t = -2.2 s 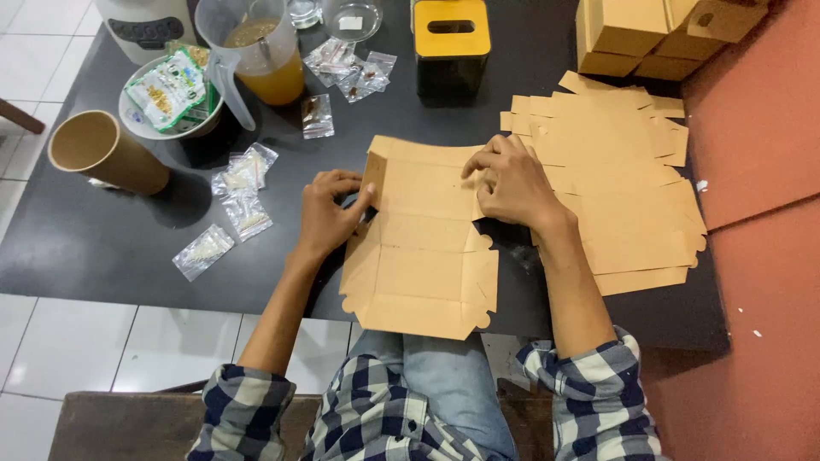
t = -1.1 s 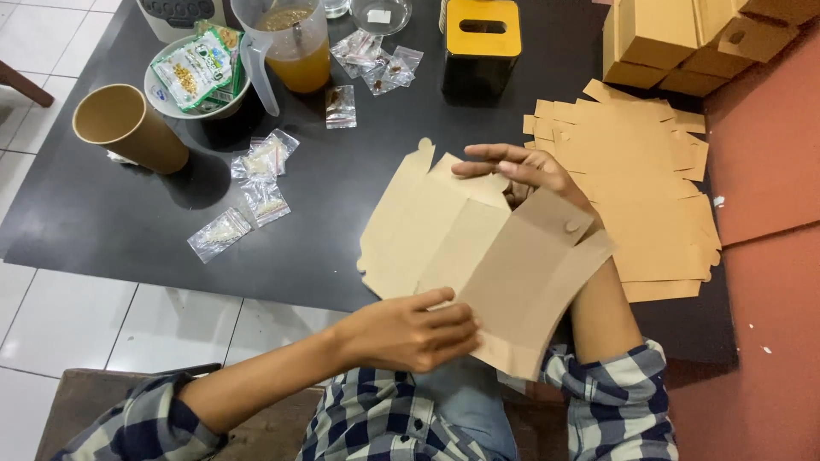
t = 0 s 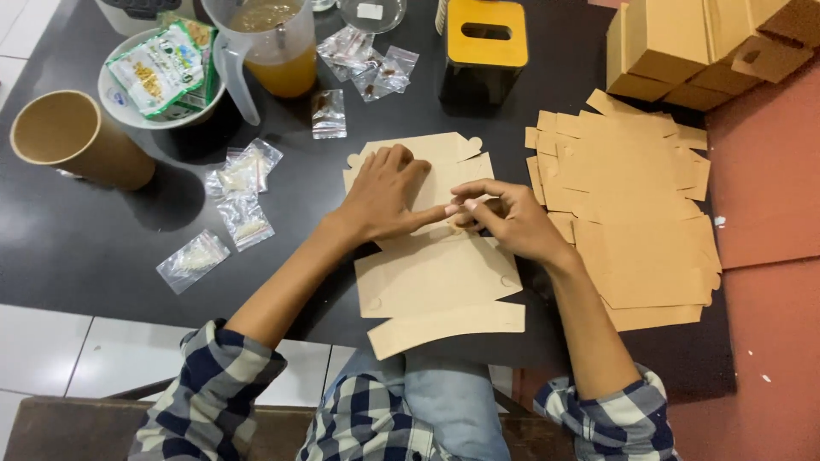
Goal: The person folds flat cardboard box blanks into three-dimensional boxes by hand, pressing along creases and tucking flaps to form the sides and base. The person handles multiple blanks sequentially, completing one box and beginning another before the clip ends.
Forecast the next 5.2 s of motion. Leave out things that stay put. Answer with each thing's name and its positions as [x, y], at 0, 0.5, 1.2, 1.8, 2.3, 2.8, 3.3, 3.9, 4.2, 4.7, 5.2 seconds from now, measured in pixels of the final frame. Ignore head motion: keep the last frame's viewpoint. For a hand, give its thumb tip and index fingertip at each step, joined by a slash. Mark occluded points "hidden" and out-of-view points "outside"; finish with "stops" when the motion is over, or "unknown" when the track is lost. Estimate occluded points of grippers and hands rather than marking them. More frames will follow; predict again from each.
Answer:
left hand: [453, 211]/[426, 172] [457, 228]/[441, 156] [456, 219]/[438, 153] [450, 223]/[438, 153] stops
right hand: [467, 204]/[451, 191] [480, 187]/[464, 178] [463, 238]/[454, 166] [456, 226]/[455, 165] [457, 234]/[456, 162] [461, 240]/[458, 160] [461, 234]/[461, 157] [460, 238]/[460, 158] [460, 241]/[459, 159] [459, 231]/[459, 157] [456, 223]/[463, 157]

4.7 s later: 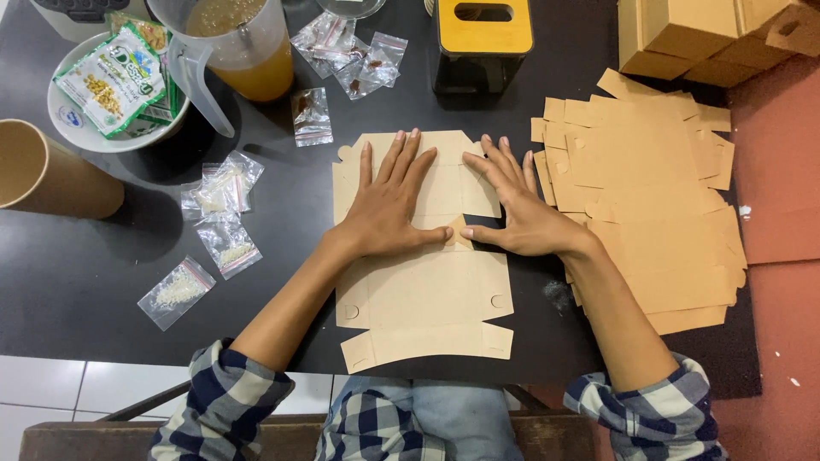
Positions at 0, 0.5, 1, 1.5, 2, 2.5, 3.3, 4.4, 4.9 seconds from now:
right hand: [463, 239]/[459, 158] [459, 230]/[464, 157] [464, 250]/[460, 156] [461, 242]/[462, 156] [454, 220]/[463, 156] [464, 248]/[460, 159] [451, 220]/[464, 156] [472, 247]/[458, 182] [462, 227]/[451, 185]

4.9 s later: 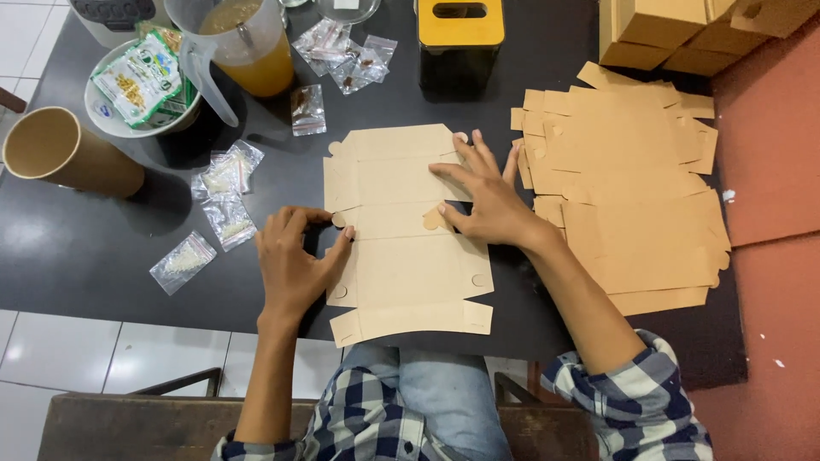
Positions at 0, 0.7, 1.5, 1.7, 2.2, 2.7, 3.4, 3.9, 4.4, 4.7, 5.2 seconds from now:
flat cardboard box blank: [405, 230] [421, 229] [416, 219] stops
left hand: [348, 230]/[329, 223] [377, 252]/[382, 237] [373, 228]/[372, 194] [372, 235]/[372, 192] [373, 204]/[374, 186] [372, 226]/[376, 189] [372, 211]/[376, 189] [372, 229]/[380, 190] [373, 210]/[382, 183] [372, 214]/[385, 174] [373, 217]/[386, 159]
right hand: [440, 211]/[429, 172] [446, 210]/[418, 191] [395, 220]/[397, 192] stops

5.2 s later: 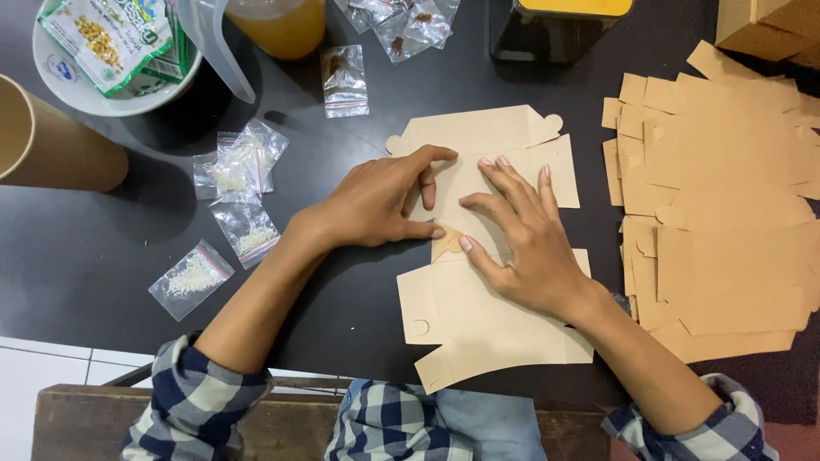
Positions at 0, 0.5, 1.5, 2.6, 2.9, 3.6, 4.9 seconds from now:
flat cardboard box blank: [489, 246] [490, 246] [487, 252] [527, 258] [477, 259] [486, 262] [466, 262]
left hand: [434, 236]/[451, 160] [432, 225]/[454, 167] [433, 163]/[415, 124] [352, 112]/[416, 112] [415, 197]/[419, 156] [420, 246]/[422, 241] [452, 250]/[478, 218]
right hand: [461, 241]/[460, 206] [461, 241]/[460, 205] [467, 239]/[456, 239] [644, 206]/[635, 188] [587, 256]/[573, 246] [565, 275]/[573, 252] [543, 283]/[558, 254]

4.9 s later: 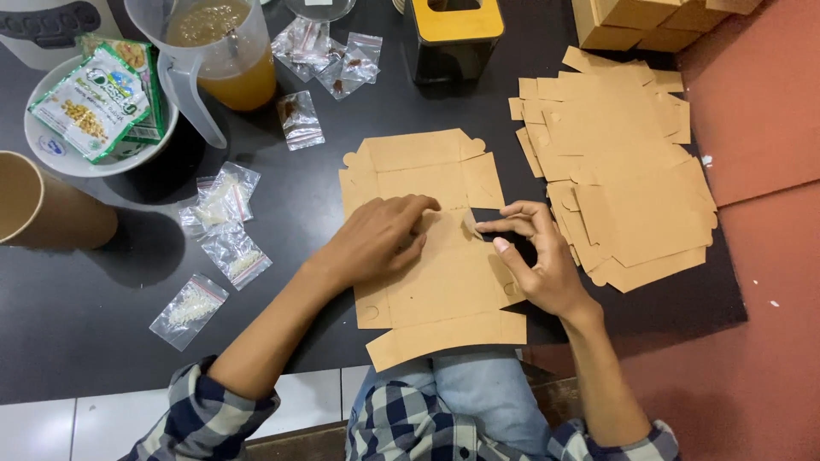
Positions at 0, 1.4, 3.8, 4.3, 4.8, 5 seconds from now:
flat cardboard box blank: [432, 243] [427, 239] [420, 228] stops
left hand: [419, 236]/[434, 207] [451, 238]/[455, 231] unknown
right hand: [496, 243]/[502, 218] [471, 242]/[441, 149] [467, 215]/[443, 146] [463, 221]/[442, 142] [462, 224]/[443, 143] [460, 216]/[442, 143]

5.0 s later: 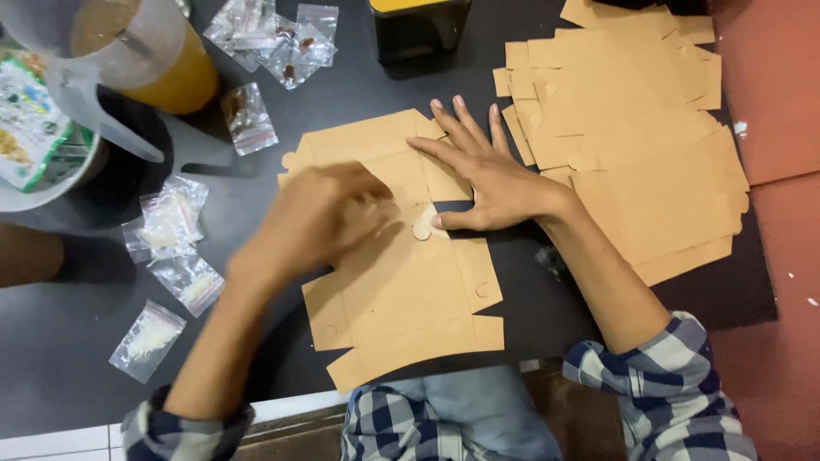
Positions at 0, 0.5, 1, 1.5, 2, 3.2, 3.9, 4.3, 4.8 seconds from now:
left hand: [393, 208]/[385, 199] [423, 216]/[411, 220] [423, 219]/[409, 222] [425, 220]/[413, 223] [424, 218]/[413, 224] [423, 215]/[412, 223] [423, 217]/[414, 223] [423, 218]/[414, 223] [363, 200]/[338, 201]
right hand: [430, 219]/[404, 136] [429, 217]/[405, 137] [432, 227]/[393, 143] [435, 237]/[393, 147] [426, 195]/[394, 150] [425, 205]/[395, 152] [437, 231]/[394, 151] [437, 238]/[393, 151] [426, 206]/[394, 151]

